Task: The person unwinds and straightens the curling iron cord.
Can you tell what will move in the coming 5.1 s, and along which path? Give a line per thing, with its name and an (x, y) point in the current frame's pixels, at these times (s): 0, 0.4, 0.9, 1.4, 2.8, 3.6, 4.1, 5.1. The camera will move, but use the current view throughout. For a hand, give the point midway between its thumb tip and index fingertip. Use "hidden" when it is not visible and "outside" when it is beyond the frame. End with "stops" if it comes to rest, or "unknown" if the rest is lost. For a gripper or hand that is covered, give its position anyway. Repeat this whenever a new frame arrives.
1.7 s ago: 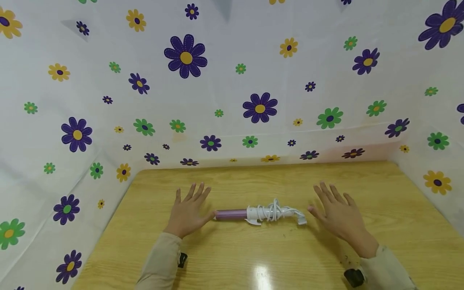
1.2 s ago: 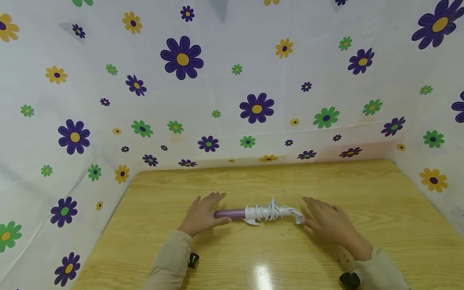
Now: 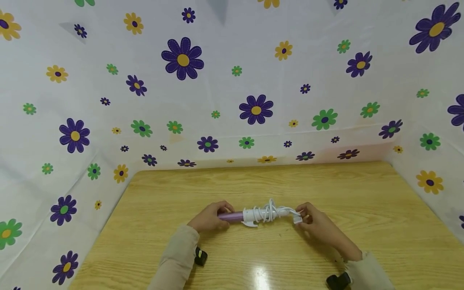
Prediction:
right hand: (295, 216) (295, 213) (297, 209) (299, 205) (295, 204) stops

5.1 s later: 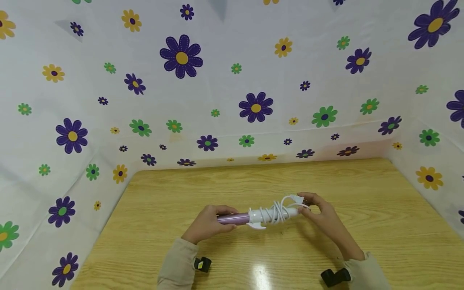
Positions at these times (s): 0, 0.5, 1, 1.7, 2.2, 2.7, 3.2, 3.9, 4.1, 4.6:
purple and white curling iron with cord: (257, 216) (253, 211) (248, 206) (251, 214) (245, 210) stops
left hand: (240, 218) (235, 215) (229, 210) (232, 216) (227, 213) stops
right hand: (297, 199) (307, 197) (316, 205) (328, 193) (350, 199) (353, 210) (355, 209) (323, 205) (314, 209) (307, 201)

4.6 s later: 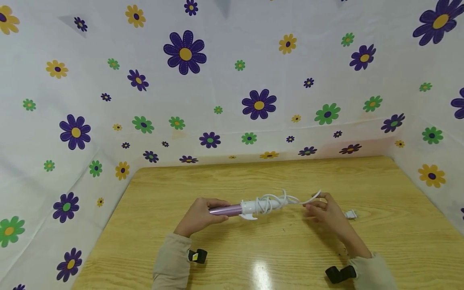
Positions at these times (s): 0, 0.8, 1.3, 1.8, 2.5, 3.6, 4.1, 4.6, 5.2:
right hand: (309, 198) (332, 190) (333, 197) (336, 197) (305, 195) (299, 177) (323, 186) (332, 188) (328, 186)

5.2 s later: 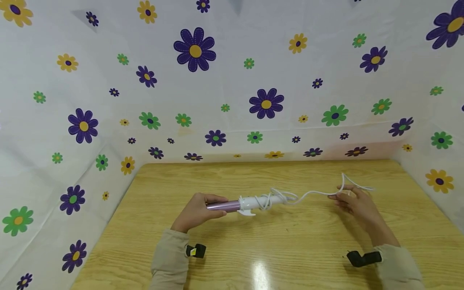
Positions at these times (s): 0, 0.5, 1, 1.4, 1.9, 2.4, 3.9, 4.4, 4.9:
right hand: (334, 188) (338, 184) (324, 193) (305, 208) (293, 204) (304, 188) (345, 194) (326, 196) (301, 201)

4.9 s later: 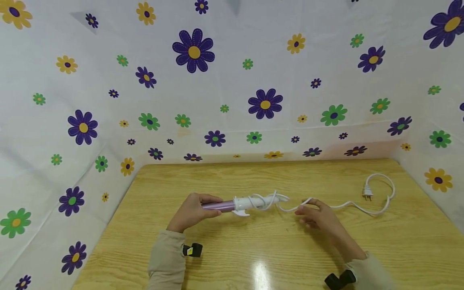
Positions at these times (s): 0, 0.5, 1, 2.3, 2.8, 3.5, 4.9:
right hand: (301, 201) (300, 193) (300, 184) (324, 202) (319, 200) (286, 198) (305, 192)

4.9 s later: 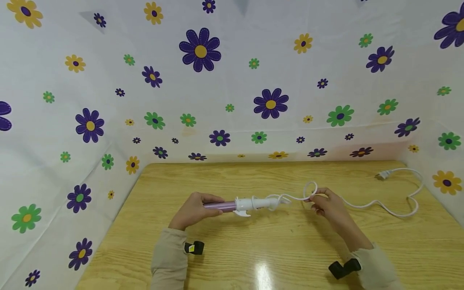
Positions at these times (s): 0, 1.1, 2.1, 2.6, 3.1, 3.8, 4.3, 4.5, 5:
purple and white curling iron with cord: (244, 205) (245, 212) (232, 195) (226, 193) (228, 196) stops
left hand: (226, 205) (226, 211) (213, 198) (207, 197) (209, 199) stops
right hand: (310, 193) (324, 184) (352, 202) (363, 205) (349, 204) (331, 191) (290, 200) (279, 202) (269, 200)

